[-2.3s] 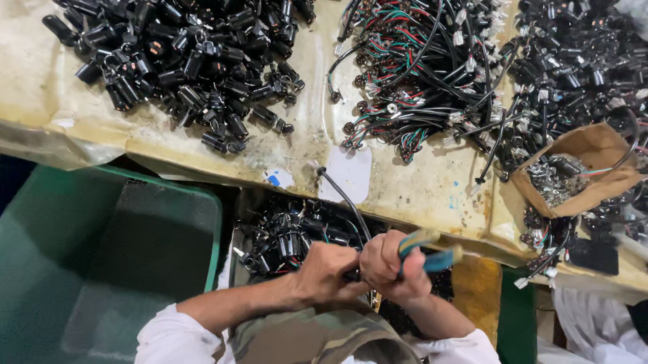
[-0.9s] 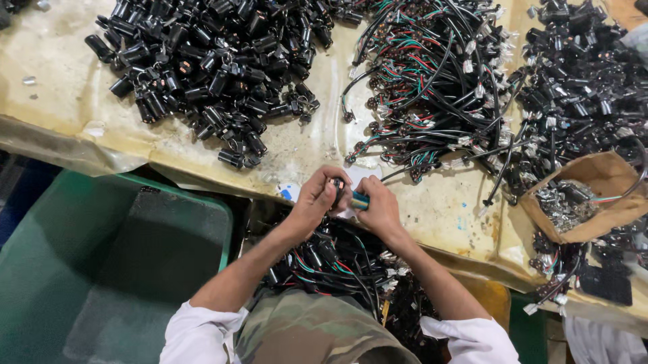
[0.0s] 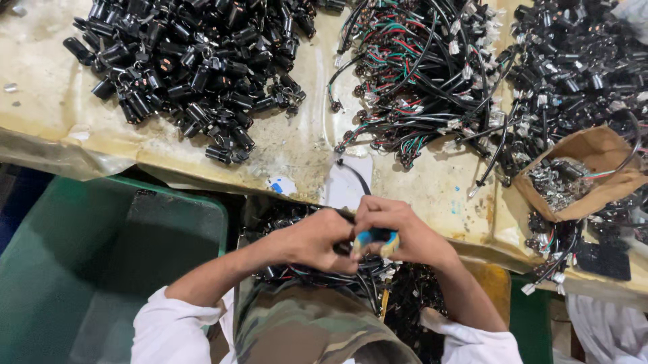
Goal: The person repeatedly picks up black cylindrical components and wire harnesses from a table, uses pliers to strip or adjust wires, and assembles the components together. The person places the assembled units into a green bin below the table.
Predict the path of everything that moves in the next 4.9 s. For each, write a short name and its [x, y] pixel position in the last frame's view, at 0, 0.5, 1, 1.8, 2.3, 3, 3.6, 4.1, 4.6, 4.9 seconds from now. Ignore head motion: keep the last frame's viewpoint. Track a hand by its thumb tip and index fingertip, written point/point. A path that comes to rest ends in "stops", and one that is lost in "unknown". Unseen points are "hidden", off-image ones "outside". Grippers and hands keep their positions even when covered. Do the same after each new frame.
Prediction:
blue and yellow handled pliers: [375, 241] [425, 244] [386, 139] [352, 175] [366, 179] [373, 221] [367, 210] [426, 223] [367, 165] [362, 178]
black cylindrical switch: [343, 246] [358, 280] hidden hidden hidden hidden hidden hidden hidden hidden
black wire harness: [362, 184] [367, 211] [360, 274] hidden hidden hidden hidden hidden hidden hidden
black cylindrical switch: hidden hidden hidden [296, 128] [328, 181] [325, 187] [333, 224] [351, 266] hidden hidden
black wire harness: hidden hidden hidden hidden hidden [395, 179] [374, 169] [378, 199] hidden hidden
left hand: [358, 264]/[352, 250] [368, 290]/[359, 275] [319, 290]/[336, 274] [303, 134]/[303, 119] [335, 195]/[337, 174] [330, 177]/[336, 181] [351, 233]/[347, 221] [361, 286]/[364, 268] [283, 144]/[307, 125] [293, 113]/[298, 91]
right hand: [367, 248]/[367, 232] [451, 263]/[404, 264] [368, 153]/[376, 149] [362, 185]/[355, 165] [361, 190]/[365, 177] [354, 222]/[362, 215] [354, 216]/[363, 211] [438, 238]/[406, 242] [354, 168]/[360, 156] [361, 180]/[359, 168]

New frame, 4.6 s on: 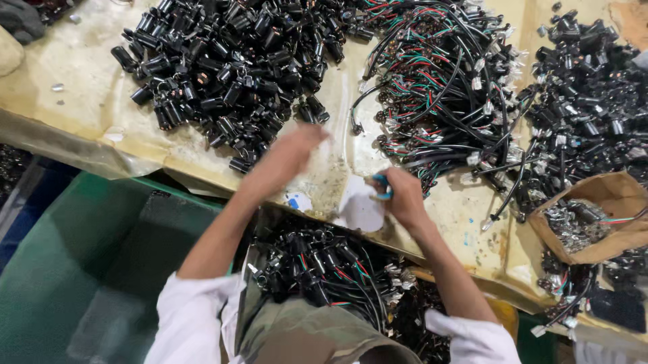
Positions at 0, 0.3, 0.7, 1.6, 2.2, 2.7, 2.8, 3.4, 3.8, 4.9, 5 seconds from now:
blue and yellow handled pliers: [382, 187] [375, 199] [365, 208] [378, 229] [453, 296] [401, 259] [398, 257] [398, 259] [415, 171] [406, 215] [439, 244]
black cylindrical switch: [305, 112] [318, 114] [340, 189] [349, 238] [374, 287] [363, 255] [364, 257] [367, 259] hidden hidden hidden
black wire harness: hidden hidden [414, 178] [356, 197] [396, 225] [393, 211] [387, 213] [385, 215] [358, 296] hidden hidden
black cylindrical switch: [316, 107] [316, 107] [316, 107] [316, 107] [316, 107] [316, 107] [316, 107] [316, 107] [316, 107] [354, 201] [368, 220]
left hand: [304, 158]/[330, 142] [316, 129]/[324, 109] [332, 170]/[357, 179] [360, 257]/[362, 245] [386, 307]/[383, 287] [378, 270]/[376, 252] [376, 269]/[373, 249] [373, 265]/[368, 252] [312, 309]/[348, 308] [361, 215]/[359, 209] [364, 238]/[364, 230]
right hand: [369, 189]/[376, 177] [374, 200]/[374, 189] [360, 214]/[365, 199] [356, 240]/[370, 234] [440, 306]/[414, 303] [381, 255]/[390, 249] [373, 251]/[379, 246] [375, 252]/[379, 251] [404, 181]/[415, 171] [375, 220]/[387, 213] [384, 232]/[397, 224]

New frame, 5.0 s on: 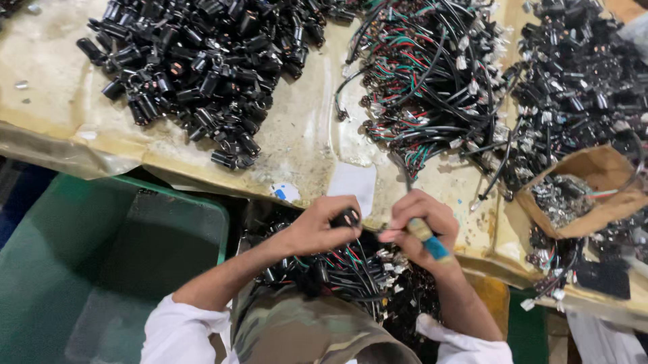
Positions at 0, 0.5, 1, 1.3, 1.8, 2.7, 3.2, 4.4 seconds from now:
blue and yellow handled pliers: [427, 239] [379, 234] [428, 266] [441, 172] [405, 144] [458, 92] [592, 44] [508, 181]
black cylindrical switch: [346, 218] [348, 241] [368, 275] [329, 257] hidden hidden hidden hidden
black wire harness: [406, 177] [364, 192] [361, 216] [350, 211] [365, 219] hidden hidden hidden
black wire harness: hidden hidden hidden hidden hidden [447, 78] [497, 60] [488, 150]
left hand: [353, 236]/[352, 227] [356, 257]/[352, 243] [374, 289]/[367, 278] [339, 265]/[345, 249] [359, 279]/[361, 266] [335, 308]/[358, 281] [256, 146]/[217, 96] [471, 153]/[466, 148]
right hand: [372, 229]/[385, 221] [368, 245]/[374, 241] [417, 272]/[399, 274] [447, 171]/[448, 167] [417, 148]/[418, 129] [436, 95]/[454, 98] [550, 37]/[559, 40] [499, 171]/[495, 182]

